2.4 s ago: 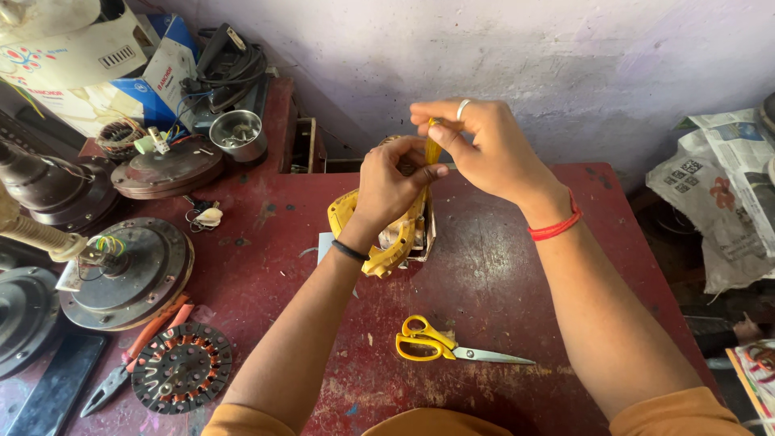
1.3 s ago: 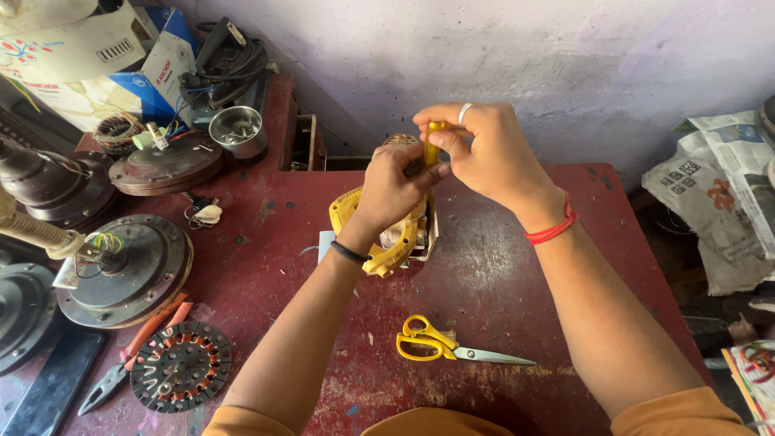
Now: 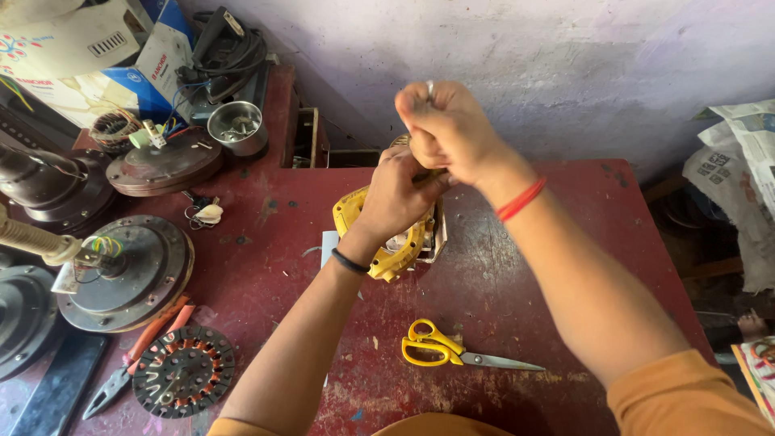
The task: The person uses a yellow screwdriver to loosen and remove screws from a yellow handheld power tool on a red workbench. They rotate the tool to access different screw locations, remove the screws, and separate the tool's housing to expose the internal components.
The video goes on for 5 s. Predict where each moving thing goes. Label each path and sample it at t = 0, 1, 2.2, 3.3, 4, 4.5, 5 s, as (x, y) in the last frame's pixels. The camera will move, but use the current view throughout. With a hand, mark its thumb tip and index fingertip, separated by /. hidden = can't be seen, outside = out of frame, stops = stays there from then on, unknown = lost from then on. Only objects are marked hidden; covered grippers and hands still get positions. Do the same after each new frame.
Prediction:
yellow handheld power cutter: (397, 223) (395, 224) (396, 223) (398, 207) stops
yellow screwdriver: hidden hidden hidden hidden hidden (436, 175) (536, 211)
left hand: (452, 184)/(443, 169) (448, 189)/(440, 170) (447, 194)/(441, 173) (430, 213)/(390, 152) (430, 212)/(393, 149) (430, 213)/(390, 151) (431, 214)/(388, 154)
right hand: (412, 93)/(423, 129) (414, 109)/(439, 146) (424, 146)/(448, 173) (420, 113)/(450, 146) (422, 100)/(441, 141) (430, 93)/(454, 136) (441, 103)/(448, 146)

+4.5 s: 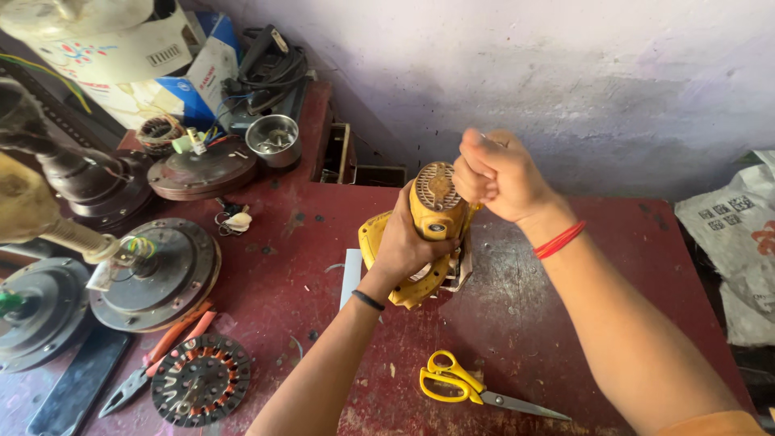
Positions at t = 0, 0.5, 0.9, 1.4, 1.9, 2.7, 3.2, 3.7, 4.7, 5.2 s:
yellow handheld power cutter: (424, 236) (425, 239) (437, 249) (437, 249) (437, 249) (434, 236) (422, 228) (423, 227) (448, 276) (466, 323)
yellow screwdriver: (472, 212) (584, 264) (695, 315) (577, 340) (579, 338) (591, 336) stops
yellow-handled scissors: (480, 391) (480, 391) (480, 391) (480, 391) (480, 391) (488, 400) (479, 394) (468, 367) (602, 264) (519, 310)
left hand: (458, 245)/(421, 179) (460, 246)/(419, 182) (426, 260)/(411, 238) unknown
right hand: (474, 131)/(494, 174) (484, 141)/(487, 184) (604, 258)/(604, 293) (506, 316)/(519, 316) (507, 317)/(518, 317) (522, 418)/(524, 401) (514, 411)/(508, 391) (496, 392)/(492, 380) (566, 294)/(560, 276) (502, 332)/(498, 317)

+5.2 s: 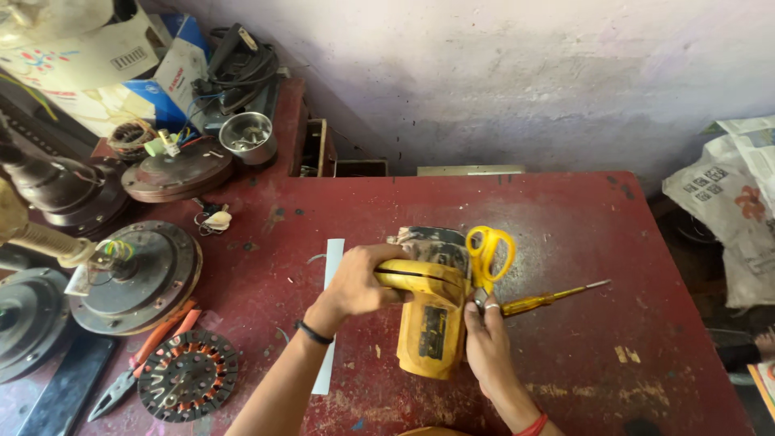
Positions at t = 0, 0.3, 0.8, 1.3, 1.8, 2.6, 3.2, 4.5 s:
yellow handheld power cutter: (430, 297) (428, 297) (426, 296) (419, 298) (414, 296) (410, 293) (410, 305) (413, 303)
yellow screwdriver: (555, 297) (555, 297) (555, 297) (555, 297) (555, 297) (553, 304) (491, 260) (473, 252)
yellow-handled scissors: (486, 285) (499, 270) (535, 227) (563, 227) (499, 237) (487, 264) stops
left hand: (405, 298)/(406, 267) (390, 282)/(406, 266) (428, 289)/(412, 263) (410, 263)/(397, 260) (366, 242)/(370, 238) (362, 241)/(373, 225) (457, 266)/(478, 259) (462, 269)/(454, 257)
right hand: (470, 305)/(467, 292) (495, 297)/(489, 288) (534, 254)/(523, 254) (517, 251)/(522, 244) (511, 260)/(518, 252) (518, 322)/(510, 308) (494, 237)/(518, 216) (456, 249)/(475, 224)

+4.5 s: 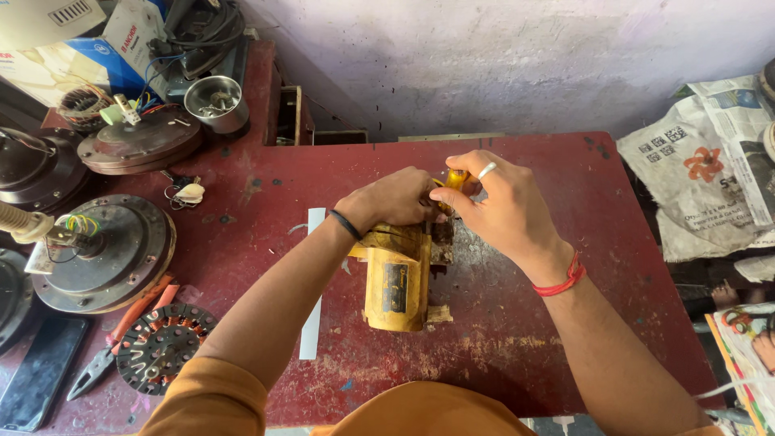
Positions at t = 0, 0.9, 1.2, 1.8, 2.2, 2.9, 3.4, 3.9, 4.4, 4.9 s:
yellow handheld power cutter: (397, 257) (397, 257) (399, 257) (405, 254) (400, 253) (401, 250) (393, 254) (397, 250) (394, 238) (399, 202)
yellow screwdriver: (452, 190) (451, 194) (466, 196) hidden hidden hidden (520, 213) (532, 238) stops
left hand: (444, 220)/(436, 210) (442, 223)/(440, 215) (448, 226)/(448, 213) (445, 215)/(450, 205) (448, 221)/(451, 206) (445, 210)/(447, 200) (351, 199)/(343, 184) (340, 186)/(355, 210) (354, 175)/(367, 193) (347, 184)/(351, 158)
right hand: (436, 193)/(453, 166) (455, 185)/(443, 174) (452, 193)/(451, 199) (469, 157)/(461, 198) (453, 165)/(466, 196) (466, 157)/(463, 192) (498, 207)/(511, 217) (450, 211)/(458, 232) (450, 186)/(440, 199) (469, 179)/(470, 160)

